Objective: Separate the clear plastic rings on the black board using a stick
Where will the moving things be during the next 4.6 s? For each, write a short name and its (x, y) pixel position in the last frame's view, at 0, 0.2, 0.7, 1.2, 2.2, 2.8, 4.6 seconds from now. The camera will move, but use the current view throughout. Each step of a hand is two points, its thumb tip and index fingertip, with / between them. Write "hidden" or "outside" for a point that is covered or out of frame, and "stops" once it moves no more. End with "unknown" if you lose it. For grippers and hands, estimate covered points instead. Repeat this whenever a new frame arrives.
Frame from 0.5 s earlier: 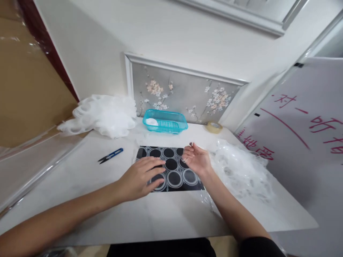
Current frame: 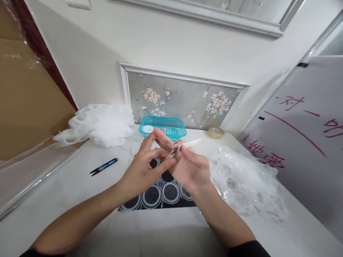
flat white stick with black tip: (188, 144) (200, 137) (226, 171) (189, 199) (232, 172) (219, 163) (192, 162)
bunch of clear plastic rings: (173, 153) (176, 154) (182, 170) (165, 179) (165, 163) (164, 172) hidden
left hand: (175, 161)/(172, 162) (171, 167)/(169, 167) (168, 179)/(173, 178) (154, 201)/(174, 178) (149, 176)/(148, 183) (141, 179)/(148, 185) unknown
right hand: (182, 146)/(176, 147) (200, 135)/(198, 138) (230, 165)/(222, 171) outside (261, 193)/(239, 202) (232, 172)/(236, 180) (183, 160)/(182, 161)

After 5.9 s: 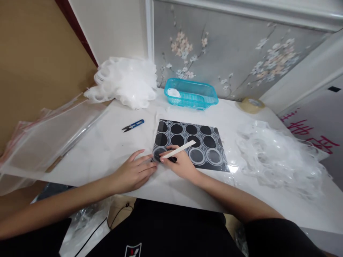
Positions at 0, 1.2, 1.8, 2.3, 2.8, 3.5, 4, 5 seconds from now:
flat white stick with black tip: (178, 150) (200, 156) (194, 174) (235, 135) (217, 155) (241, 132) (270, 140) (220, 150)
clear plastic scrap strip: hidden hidden hidden (204, 161) (200, 159) (211, 141) hidden hidden
left hand: (150, 173)/(159, 171) (171, 181)/(176, 170) (172, 181)/(178, 169) (171, 180)/(177, 170) (191, 179)/(195, 168) (189, 179)/(193, 168) (194, 161)/(196, 157) (192, 156)/(188, 160)
right hand: (162, 159)/(159, 159) (181, 160)/(178, 161) (180, 166)/(175, 165) (213, 135)/(210, 137) (200, 158)/(198, 157) (225, 134)/(218, 133) (240, 140)/(234, 142) (204, 152)/(201, 153)

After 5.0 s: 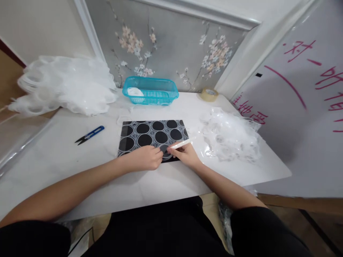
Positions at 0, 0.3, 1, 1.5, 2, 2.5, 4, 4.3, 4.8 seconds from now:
flat white stick with black tip: (182, 143) (182, 146) (181, 147) (176, 174) (227, 132) (199, 145) (205, 141) (207, 141) (208, 143)
left hand: (158, 155)/(157, 160) (159, 156)/(158, 160) (159, 161)/(160, 161) (159, 163)/(164, 163) (161, 165)/(164, 162) (181, 178)/(181, 161) (195, 168)/(192, 152) stops
right hand: (168, 149)/(167, 151) (166, 153)/(166, 154) (167, 154)/(166, 155) (167, 159)/(164, 164) (207, 129)/(204, 132) (183, 149)/(181, 151) (197, 142)/(194, 145) (197, 143)/(194, 145) (197, 144)/(194, 146)

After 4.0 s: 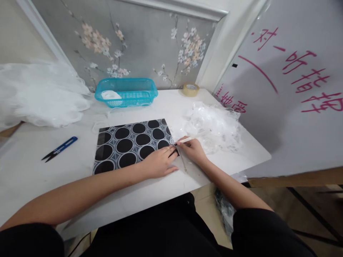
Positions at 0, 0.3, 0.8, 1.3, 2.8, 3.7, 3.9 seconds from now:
flat white stick with black tip: (186, 140) (188, 140) (189, 141) (214, 116) (181, 139) (177, 148) (178, 148)
left hand: (178, 169)/(176, 153) (178, 170)/(176, 153) (178, 169)/(176, 153) (174, 172)/(175, 155) (165, 181)/(164, 163) stops
right hand: (178, 142)/(177, 145) (178, 143)/(176, 145) (178, 145)/(176, 146) (202, 118)/(200, 119) (169, 142)/(167, 146) (163, 153)/(161, 155) (163, 153)/(162, 154)

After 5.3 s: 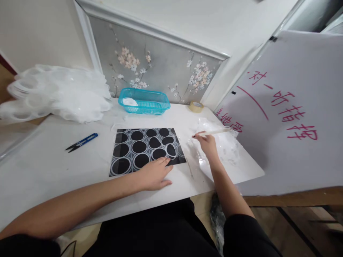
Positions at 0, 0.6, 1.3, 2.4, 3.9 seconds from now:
flat white stick with black tip: (213, 132) (183, 149) (179, 145) (182, 146) (185, 147)
left hand: (171, 182)/(172, 167) (168, 157)/(166, 158) (170, 152)/(168, 156) (168, 151)/(167, 155) (168, 154)/(169, 157)
right hand: (197, 134)/(196, 137) (174, 152)/(173, 157) (171, 148)/(173, 155) (172, 148)/(171, 152) (173, 149)/(171, 156)

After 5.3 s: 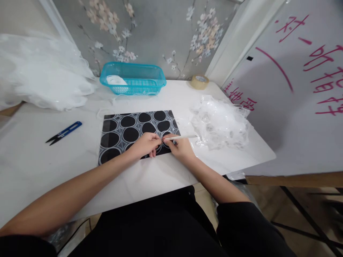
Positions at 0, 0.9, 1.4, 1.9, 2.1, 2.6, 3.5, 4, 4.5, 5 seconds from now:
flat white stick with black tip: (180, 137) (182, 112) (140, 88) (146, 91) (145, 94) (149, 94) (142, 97) (142, 99) (180, 123) (169, 141)
thin clear plastic rings: (167, 140) (163, 137) (105, 148) (108, 150) (107, 149) (113, 149) (117, 146) (115, 143) (158, 143) (161, 140)
left hand: (161, 142)/(162, 145) (144, 127)/(151, 107) (81, 142)/(92, 136) (87, 144)/(88, 142) (86, 144)/(90, 141) (99, 144)/(98, 132) (101, 134)/(92, 144) (88, 134)/(78, 139) (144, 156)/(143, 146) (149, 171)/(150, 159)
right hand: (164, 140)/(160, 141) (166, 121)/(161, 124) (115, 120)/(106, 125) (124, 120)/(117, 125) (122, 119)/(117, 124) (120, 122)/(116, 122) (124, 115)/(123, 121) (128, 112)/(127, 119) (157, 130)/(154, 130) (152, 147)/(150, 149)

